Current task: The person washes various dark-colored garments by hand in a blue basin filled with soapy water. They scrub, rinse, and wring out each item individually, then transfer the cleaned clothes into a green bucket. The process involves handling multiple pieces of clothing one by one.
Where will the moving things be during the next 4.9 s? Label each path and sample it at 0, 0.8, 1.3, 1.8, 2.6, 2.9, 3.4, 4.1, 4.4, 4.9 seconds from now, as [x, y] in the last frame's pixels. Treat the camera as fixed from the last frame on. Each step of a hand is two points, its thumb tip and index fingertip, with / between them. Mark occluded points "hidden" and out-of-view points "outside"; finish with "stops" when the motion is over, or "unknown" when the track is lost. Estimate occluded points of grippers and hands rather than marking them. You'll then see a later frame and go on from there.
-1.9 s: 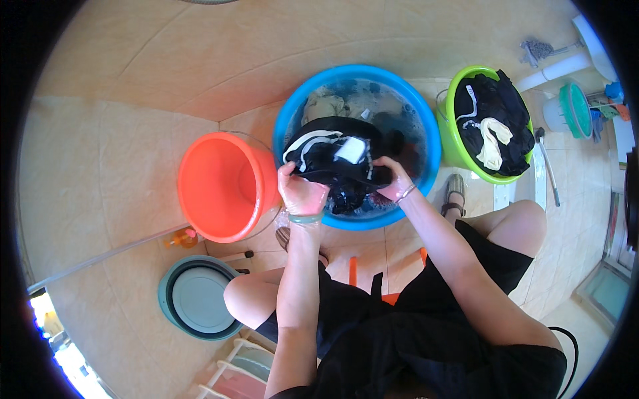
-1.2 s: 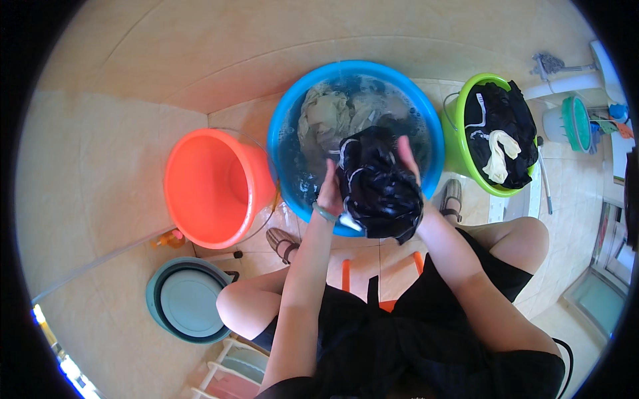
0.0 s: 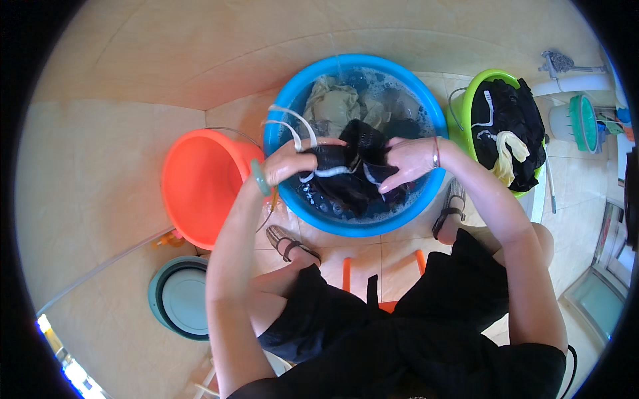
black shorts with white drawstring: [354, 168] [353, 144] [363, 144] [342, 152] [358, 135] [361, 156] [385, 155] [378, 176] [367, 167] [356, 139]
left hand: [320, 163]/[339, 151] [340, 189]/[337, 170] [319, 187]/[330, 179] [284, 156]/[277, 143] [357, 166]/[356, 160] [322, 153]/[370, 138] [353, 176]/[370, 164] [345, 190]/[366, 162] [353, 182]/[375, 172] [390, 191]/[374, 189]
right hand: [384, 189]/[403, 172] [393, 165]/[393, 157] [411, 159]/[407, 146] [423, 122]/[415, 104] [384, 153]/[391, 133] [376, 224]/[378, 199] [405, 109]/[411, 80] [397, 157]/[356, 150] [362, 158]/[348, 145] [348, 145]/[360, 151]

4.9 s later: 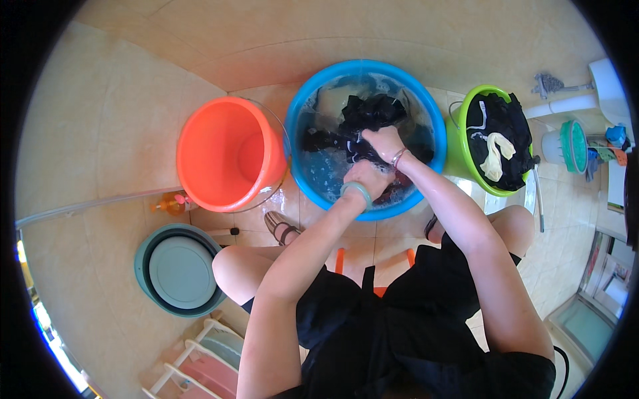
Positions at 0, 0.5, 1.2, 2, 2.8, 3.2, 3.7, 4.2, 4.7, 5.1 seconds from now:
black shorts with white drawstring: [369, 128] [374, 167] [380, 164] [379, 159] [395, 184] [393, 193] [385, 201] [373, 170] [311, 159] [232, 147]
left hand: [395, 174]/[380, 174] [362, 153]/[383, 155] [366, 139]/[396, 143] [368, 164]/[356, 141] [373, 156]/[397, 165] [363, 146]/[394, 144] [406, 177]/[407, 183] [393, 167]/[377, 159] [296, 138]/[303, 139] [212, 153]/[221, 157]
right hand: [361, 132]/[371, 141] [371, 154]/[382, 144] [416, 134]/[391, 128] [369, 137]/[372, 118] [427, 115]/[387, 104] [398, 114]/[382, 112] [373, 112]/[379, 138] [352, 111]/[357, 134] [317, 105]/[301, 128] [275, 151]/[266, 158]

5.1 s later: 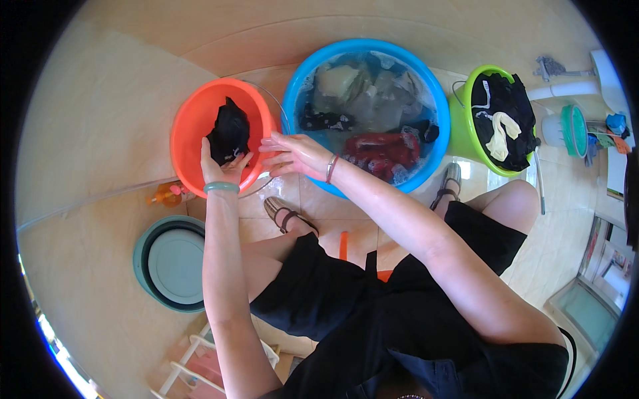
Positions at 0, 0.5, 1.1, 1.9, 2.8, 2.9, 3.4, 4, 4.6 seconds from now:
black shorts with white drawstring: [229, 133] [246, 137] stops
black socks: [326, 121] [331, 121] [343, 127] [363, 121] [358, 134] [357, 138] [361, 122] [365, 146] [357, 138]
left hand: [208, 139]/[218, 143] [329, 126]/[329, 114] [327, 129]/[323, 131] [348, 112]/[361, 114] [339, 132]/[337, 130] [344, 133]/[340, 129] [349, 111]/[357, 110] [349, 122]/[357, 128] [345, 130]/[346, 137]
right hand: [276, 132]/[265, 142] [426, 136]/[426, 129] [345, 126]/[344, 132] [358, 144]/[352, 137] [375, 129]/[376, 127] [376, 136]/[376, 130] [334, 157]/[339, 149] [366, 113]/[367, 122] [370, 136]/[373, 129]

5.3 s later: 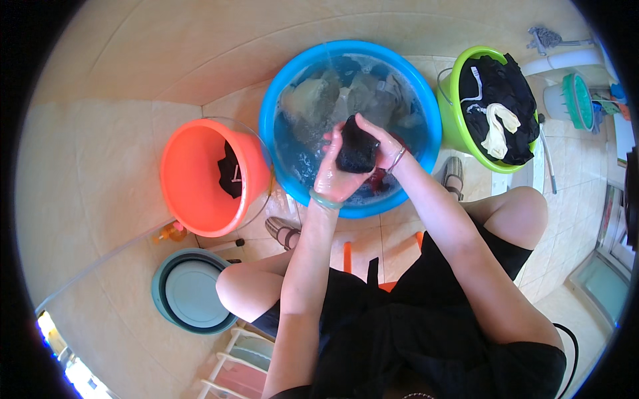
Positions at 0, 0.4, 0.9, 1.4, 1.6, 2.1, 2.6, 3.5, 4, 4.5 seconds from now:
black socks: [356, 147] [352, 139] [351, 148] [282, 154] [225, 160] stops
light gray garment: [342, 100] [342, 100] [342, 100] [342, 100] [342, 100] [342, 100] [338, 105] [333, 108] [344, 109] [353, 112]
left hand: [333, 132]/[353, 126] [372, 157]/[365, 163] [366, 161]/[347, 155] [264, 154]/[270, 143] [193, 171]/[213, 160] [301, 125]/[299, 118] [346, 132]/[345, 131] [314, 99]/[332, 99] [335, 116]/[339, 114] [309, 128]/[298, 124]
right hand: [354, 119]/[342, 126] [332, 121]/[322, 121] [331, 111]/[335, 129] [279, 131]/[275, 135] [245, 138]/[241, 144] [357, 115]/[358, 93] [362, 120]/[365, 108] [300, 164]/[312, 151] [370, 101]/[375, 102] [348, 130]/[334, 116]

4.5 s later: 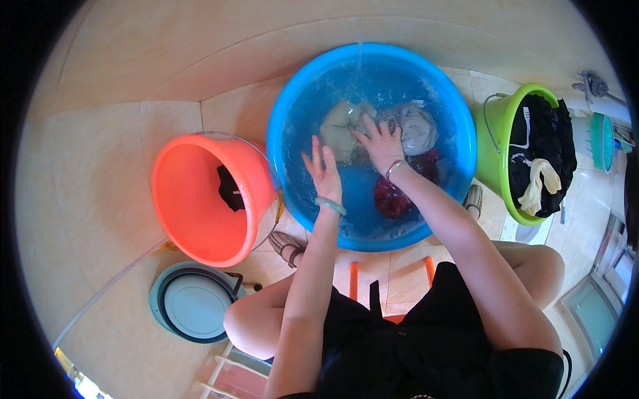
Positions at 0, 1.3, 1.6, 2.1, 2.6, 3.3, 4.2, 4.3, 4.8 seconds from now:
light gray garment: [377, 130] [364, 157] [357, 151] [353, 209] [383, 264] [390, 283] [380, 380] [380, 386] [402, 337]
left hand: [326, 147]/[312, 137] [328, 146]/[331, 144] [332, 153]/[314, 148] [318, 157]/[347, 140] [345, 180]/[378, 171] [417, 208]/[370, 157] [387, 191]/[416, 179] [406, 209]/[415, 190] [424, 209]/[407, 177]
right hand: [368, 147]/[354, 129] [371, 123]/[373, 127] [365, 152]/[376, 132] [362, 217]/[360, 203] [412, 149]/[376, 140] [364, 142]/[366, 119] [389, 148]/[358, 132] [362, 156]/[355, 150] [363, 144]/[375, 173]

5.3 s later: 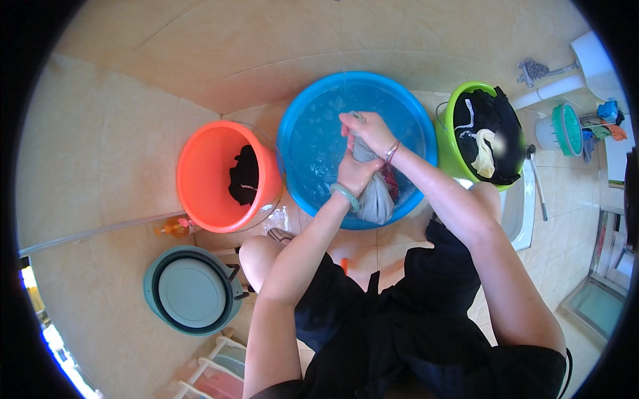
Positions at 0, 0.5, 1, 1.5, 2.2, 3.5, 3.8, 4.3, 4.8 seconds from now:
light gray garment: [371, 178] [335, 141] [386, 118] [398, 199] [394, 202] [231, 181] [245, 182] stops
dark red garment: [390, 182] [390, 182] [390, 182] [390, 182] [390, 182] [390, 182] [361, 174] [357, 168] [349, 151]
left hand: [384, 154]/[367, 140] [318, 118]/[339, 112] [392, 135]/[378, 115] [392, 193]/[409, 178] [385, 193]/[403, 188] [200, 167]/[190, 161] [282, 136]/[275, 124] [338, 165]/[354, 173] [331, 155]/[348, 154]
right hand: [342, 118]/[342, 133] [350, 180]/[338, 150] [378, 117]/[361, 112] [340, 136]/[322, 139] [344, 142]/[332, 146] [267, 154]/[267, 145] [367, 174]/[372, 146] [355, 177]/[351, 177] [325, 171]/[334, 167]

